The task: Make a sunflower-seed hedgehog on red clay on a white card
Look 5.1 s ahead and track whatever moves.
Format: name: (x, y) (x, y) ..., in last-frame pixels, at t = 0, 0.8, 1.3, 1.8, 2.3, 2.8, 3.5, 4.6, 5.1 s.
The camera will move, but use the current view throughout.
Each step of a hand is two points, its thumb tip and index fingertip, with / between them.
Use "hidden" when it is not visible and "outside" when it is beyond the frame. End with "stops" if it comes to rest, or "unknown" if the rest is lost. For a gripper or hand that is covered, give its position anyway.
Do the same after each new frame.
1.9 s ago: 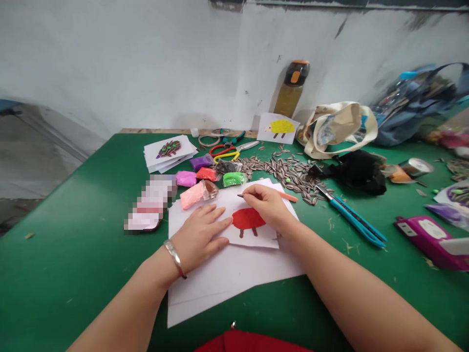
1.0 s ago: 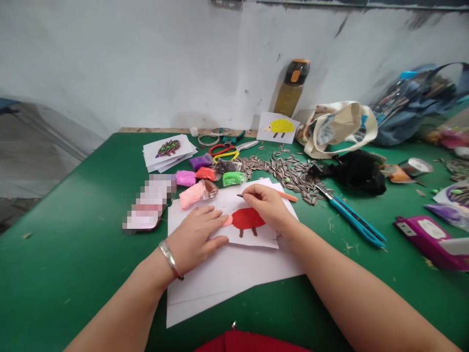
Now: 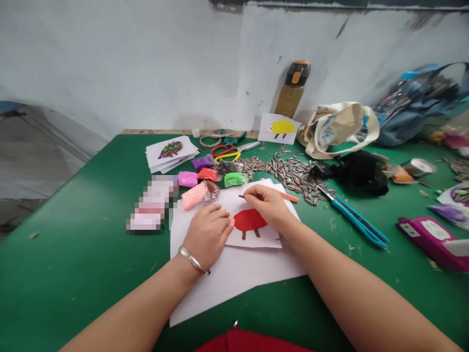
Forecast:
single sunflower seed: (242, 197) (244, 195) (243, 201) (246, 206) (249, 202) (256, 197) (244, 211) (244, 204) (247, 199)
left hand: (232, 223)/(236, 223) (235, 229)/(233, 209) (237, 228)/(231, 207) (236, 227)/(233, 212) (232, 221)/(234, 221) (234, 229)/(233, 209) (234, 235)/(233, 207) (229, 221)/(233, 208) (231, 217)/(234, 205)
right hand: (248, 197)/(245, 199) (250, 195)/(246, 196) (251, 201)/(245, 204) (255, 207)/(249, 209) (256, 202)/(252, 207) (262, 198)/(258, 199) (252, 210)/(247, 215) (252, 204)/(247, 205) (253, 200)/(251, 202)

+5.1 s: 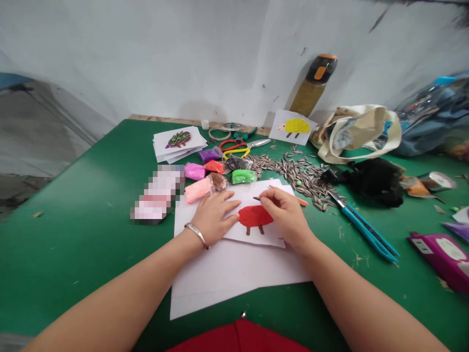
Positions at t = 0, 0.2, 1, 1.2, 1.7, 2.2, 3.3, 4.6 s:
left hand: (238, 215)/(240, 203) (239, 210)/(241, 203) (241, 207)/(242, 199) (240, 209)/(241, 198) (242, 201)/(244, 195) (236, 210)/(240, 198) (239, 214)/(241, 199) (237, 232)/(240, 203)
right hand: (264, 199)/(261, 201) (265, 200)/(261, 202) (267, 198)/(263, 200) (267, 198)/(264, 199) (268, 198)/(264, 198) (267, 198)/(263, 199) (266, 197)/(262, 200) (237, 210)/(234, 218)

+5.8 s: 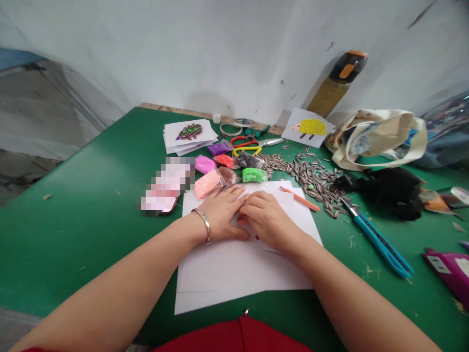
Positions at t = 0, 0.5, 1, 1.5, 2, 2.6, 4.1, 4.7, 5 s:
single sunflower seed: hidden hidden (241, 226) (258, 210) (253, 211) (252, 213) (276, 211) (278, 213) (280, 214)
left hand: (249, 237)/(251, 197) (253, 239)/(250, 198) (253, 239)/(250, 198) (253, 229)/(251, 213) (250, 230)/(248, 218) stops
right hand: (243, 218)/(242, 222) (250, 222)/(247, 226) (247, 224)/(245, 228) (268, 208)/(263, 212) (260, 209)/(255, 213) (259, 209)/(256, 216) (284, 207)/(279, 215) (290, 210)/(286, 218) (290, 210)/(286, 218)

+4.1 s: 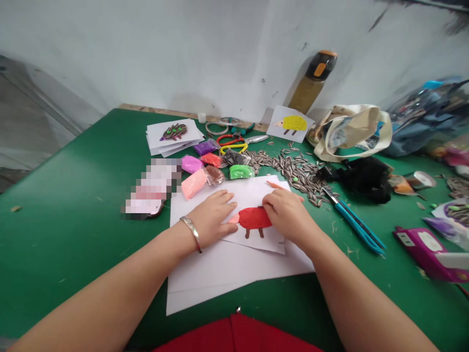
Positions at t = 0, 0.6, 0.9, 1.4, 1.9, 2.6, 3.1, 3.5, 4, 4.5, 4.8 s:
single sunflower seed: (262, 205) (265, 207) (267, 208) hidden hidden hidden hidden hidden hidden hidden (266, 191)
left hand: (237, 226)/(236, 214) (237, 225)/(235, 216) (237, 225)/(236, 215) (239, 227)/(237, 214) (241, 226)/(238, 212) (245, 228)/(239, 202) (245, 226)/(239, 203) (245, 226)/(239, 203) (245, 227)/(241, 203) (244, 227)/(239, 202) (243, 221)/(239, 209)
right hand: (270, 201)/(266, 209) (275, 203)/(273, 211) (276, 203)/(273, 211) (256, 225)/(252, 231) (254, 220)/(252, 226) (254, 216)/(244, 218) (246, 213)/(243, 219) (247, 211)/(243, 218) (247, 212)/(243, 218) (250, 209)/(248, 217) (273, 191)/(266, 194)

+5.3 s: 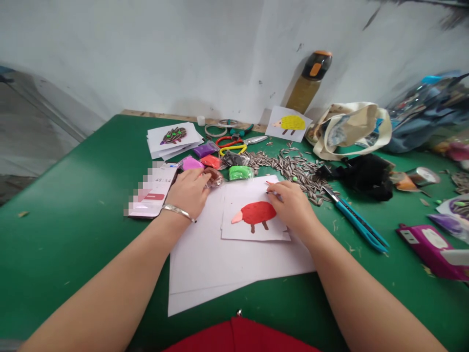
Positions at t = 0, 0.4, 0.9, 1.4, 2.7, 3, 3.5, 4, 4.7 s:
brown clay in plastic bag: (213, 177) (212, 177) (209, 177) (226, 194) (228, 194) stops
left hand: (207, 185)/(211, 176) (205, 183)/(209, 177) (207, 188)/(212, 175) (229, 201)/(228, 203) (235, 203)/(235, 208) (235, 207)/(232, 216) (237, 207)/(229, 217) (237, 202)/(228, 216) (237, 200)/(227, 215)
right hand: (273, 193)/(266, 192) (256, 193)/(247, 192) (219, 182)/(211, 181) (238, 193)/(230, 191) (237, 194)/(230, 192) (237, 199)/(233, 198) (239, 199)/(233, 200) (242, 196)/(238, 201) (240, 194)/(238, 196)

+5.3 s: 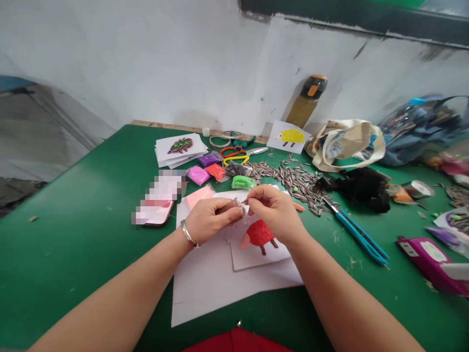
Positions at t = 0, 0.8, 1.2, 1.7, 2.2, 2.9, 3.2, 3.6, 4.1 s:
brown clay in plastic bag: (236, 205) (237, 205) (236, 204) (222, 196) (223, 195) (218, 193) (216, 193) stops
left hand: (243, 210)/(234, 224) (242, 210)/(233, 224) (242, 209)/(234, 223) (232, 198)/(223, 211) (231, 198)/(220, 210) (226, 195)/(222, 189) (239, 212)/(242, 201) (248, 236)/(246, 212) (237, 216)/(237, 201)
right hand: (251, 202)/(248, 202) (250, 198)/(248, 206) (249, 201)/(246, 206) (256, 195)/(255, 205) (257, 197)/(245, 193) (267, 190)/(266, 199) (274, 202)/(279, 211) (280, 199)/(274, 197) (275, 205)/(273, 213)

